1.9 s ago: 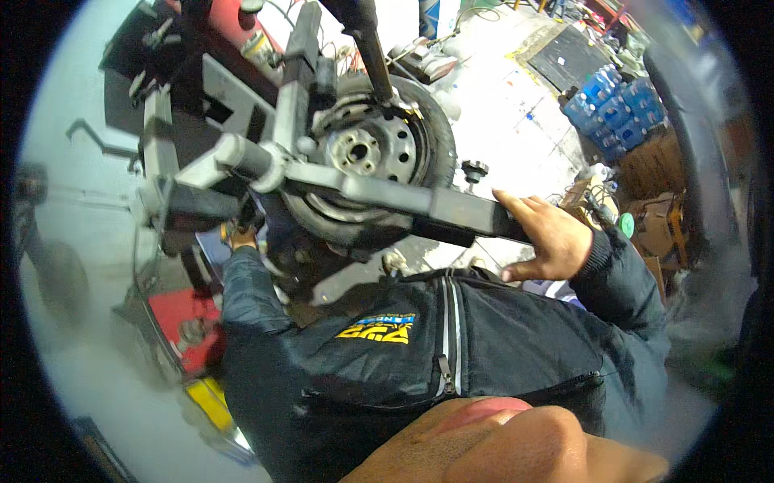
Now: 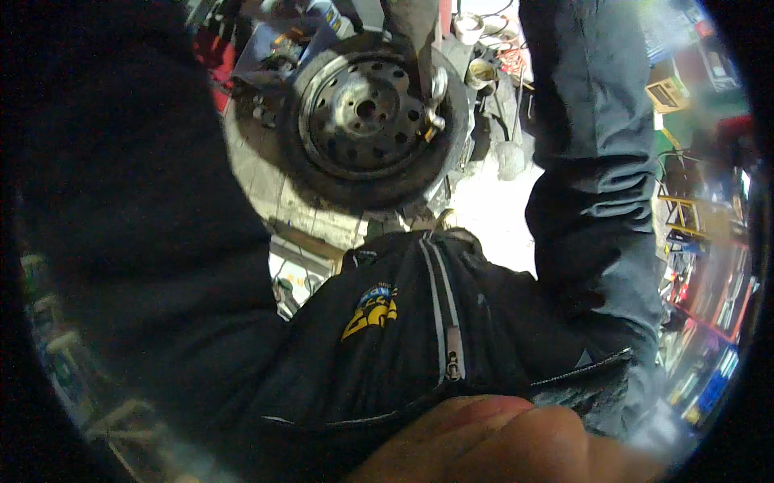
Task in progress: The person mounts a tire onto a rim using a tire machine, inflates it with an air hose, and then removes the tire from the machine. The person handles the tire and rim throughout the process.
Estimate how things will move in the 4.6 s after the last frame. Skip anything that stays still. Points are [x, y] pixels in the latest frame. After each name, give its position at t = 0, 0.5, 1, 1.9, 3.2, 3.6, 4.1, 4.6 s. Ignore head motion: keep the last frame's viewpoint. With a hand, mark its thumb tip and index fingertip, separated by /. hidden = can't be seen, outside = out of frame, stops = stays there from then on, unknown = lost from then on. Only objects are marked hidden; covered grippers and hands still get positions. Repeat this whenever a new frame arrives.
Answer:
black tire on steel rim: [366, 115] [366, 115] [366, 115] [378, 122] [386, 109] [383, 126] [351, 123] [371, 144]
tire machine mounting bar with metal head: [423, 72] [518, 38] [576, 25] hidden hidden hidden hidden hidden
left hand: [283, 15]/outside [208, 26]/outside [289, 242]/[282, 236] [391, 140]/[368, 126] [386, 96]/[368, 106] [387, 132]/[364, 120] [366, 132]/[336, 114] [384, 155]/[353, 142]

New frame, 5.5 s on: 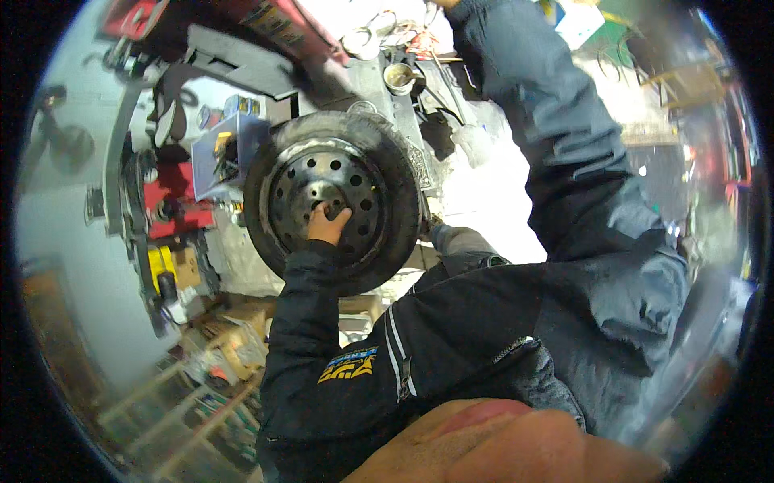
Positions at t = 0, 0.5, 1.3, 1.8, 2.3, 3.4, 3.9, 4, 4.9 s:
left hand: [348, 212]/[323, 205] [407, 246]/[372, 231] [396, 233]/[371, 239] [396, 235]/[371, 235] [399, 230]/[375, 225] [571, 311]/[568, 318] [578, 383]/[582, 384] [576, 389]/[581, 390] [573, 425]/[579, 416]

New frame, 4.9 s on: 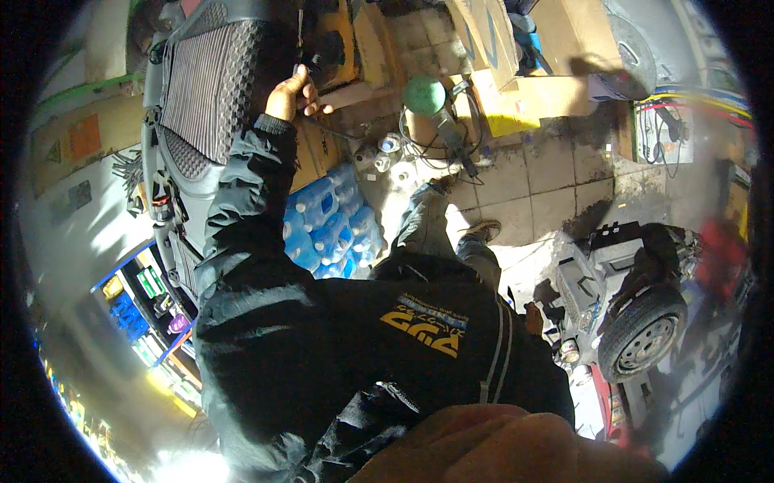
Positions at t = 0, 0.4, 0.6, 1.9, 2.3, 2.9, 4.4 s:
tire inflator gun with round gauge: [322, 51] [345, 61] [371, 66] [540, 414] [623, 415] [668, 403] [678, 435]
long black air hose with red coupler: hidden hidden hidden [571, 374] [560, 425] [593, 419] [554, 478]
left hand: [299, 65]/[304, 94] [329, 65]/[337, 93] [367, 78]/[369, 112] [542, 471]/[540, 454] [658, 409]/[652, 399] [690, 393]/[671, 410] unknown
right hand: [528, 304]/[525, 303] [530, 305]/[528, 308] [528, 304]/[527, 305] [546, 371]/[585, 363] [549, 435]/[559, 413] [588, 422]/[600, 409] [631, 416]/[636, 412]

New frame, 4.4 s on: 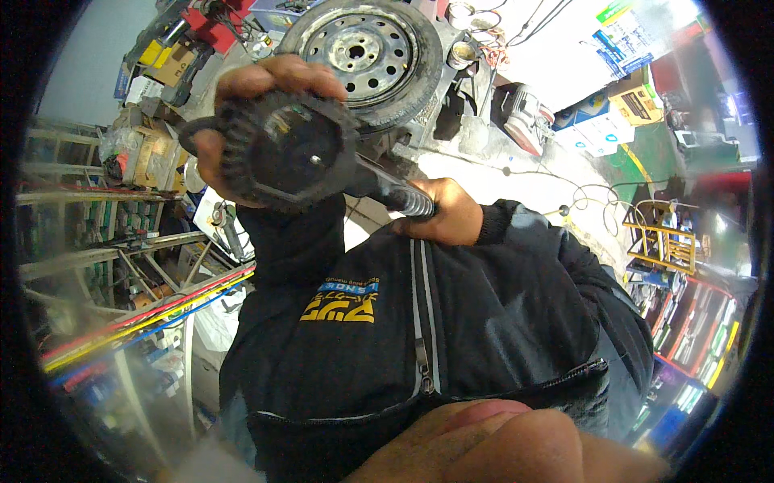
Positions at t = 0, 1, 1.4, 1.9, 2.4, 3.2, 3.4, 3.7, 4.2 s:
tire inflator gun with round gauge: [290, 151] [491, 39] [507, 41] [493, 68] [490, 69] [478, 88] stops
long black air hose with red coupler: [568, 199] [633, 106] [603, 96] [585, 137] [589, 120] [591, 149] [592, 156] [589, 147] [589, 141]
left hand: [184, 154]/[246, 78] [420, 65]/[422, 48] [378, 67]/[372, 69] [392, 60]/[391, 58] [396, 65]/[393, 64] [400, 71]/[396, 70] stops
right hand: [402, 232]/[395, 203] [512, 65]/[499, 56] [506, 54]/[500, 52] [481, 83]/[482, 80] [481, 86]/[483, 82] [474, 114]/[481, 115] stops

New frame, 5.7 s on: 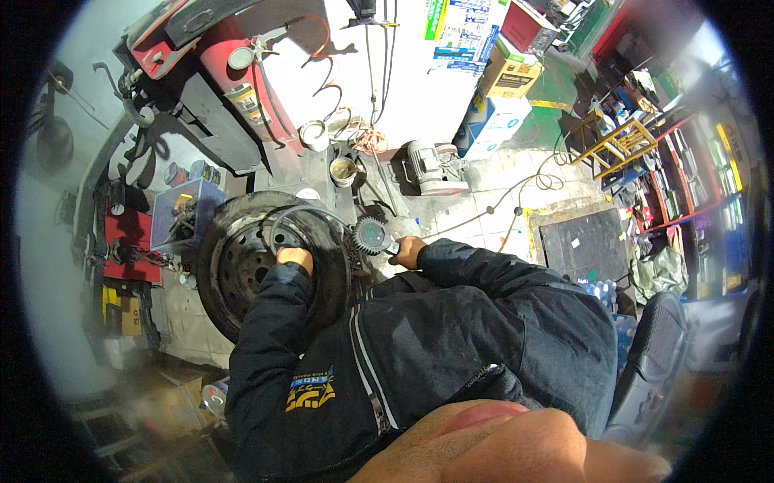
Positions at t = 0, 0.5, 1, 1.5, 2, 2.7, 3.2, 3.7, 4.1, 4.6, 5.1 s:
tire inflator gun with round gauge: [370, 235] [370, 236] [373, 233] [353, 199] [354, 202] [353, 204] [351, 204] [349, 204] [349, 205] [342, 215] [338, 215]
long black air hose with red coupler: [532, 184] [532, 185] [531, 187] [513, 188] [498, 194] [509, 200] [500, 192] [499, 194] [505, 201] [510, 180] [533, 174]
right hand: [391, 262]/[399, 251] [391, 262]/[401, 254] [389, 256]/[400, 249] [367, 227]/[378, 215] [369, 234]/[375, 220] [367, 236]/[376, 224] [365, 234]/[373, 223] [362, 237]/[373, 223] [362, 236]/[373, 221] [363, 238]/[371, 228] [361, 240]/[370, 230]

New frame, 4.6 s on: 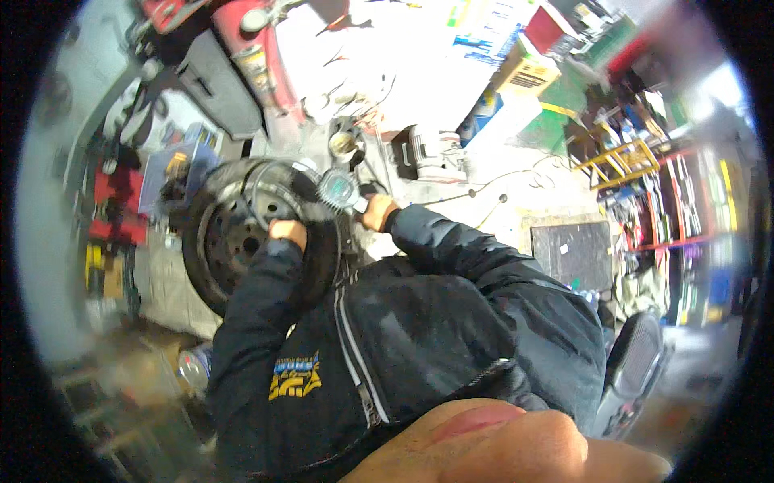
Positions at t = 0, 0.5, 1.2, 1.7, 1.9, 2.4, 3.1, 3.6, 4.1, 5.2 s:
tire inflator gun with round gauge: [339, 190] [335, 189] [336, 188] [343, 174] [340, 173] [339, 173] [346, 172] [348, 175] [341, 185] [305, 181]
long black air hose with red coupler: [514, 179] [537, 176] [537, 183] [515, 185] [512, 184] [512, 190] [505, 196] [506, 196] hidden [512, 190]
left hand: [298, 233]/[294, 235] [294, 236]/[290, 239] [294, 236]/[290, 237] [301, 231]/[297, 234] [302, 232]/[298, 235] [301, 234]/[298, 236] [305, 232]/[303, 233] [306, 231]/[303, 233] [299, 233]/[295, 235] [273, 248]/[269, 248]
right hand: [358, 215]/[367, 207] [356, 218]/[366, 208] [360, 215]/[366, 210] [361, 200]/[371, 196] [360, 199]/[369, 190] [359, 199]/[368, 192] [357, 204]/[369, 191] [358, 204]/[368, 193] [364, 213]/[374, 208] [326, 205]/[331, 189]

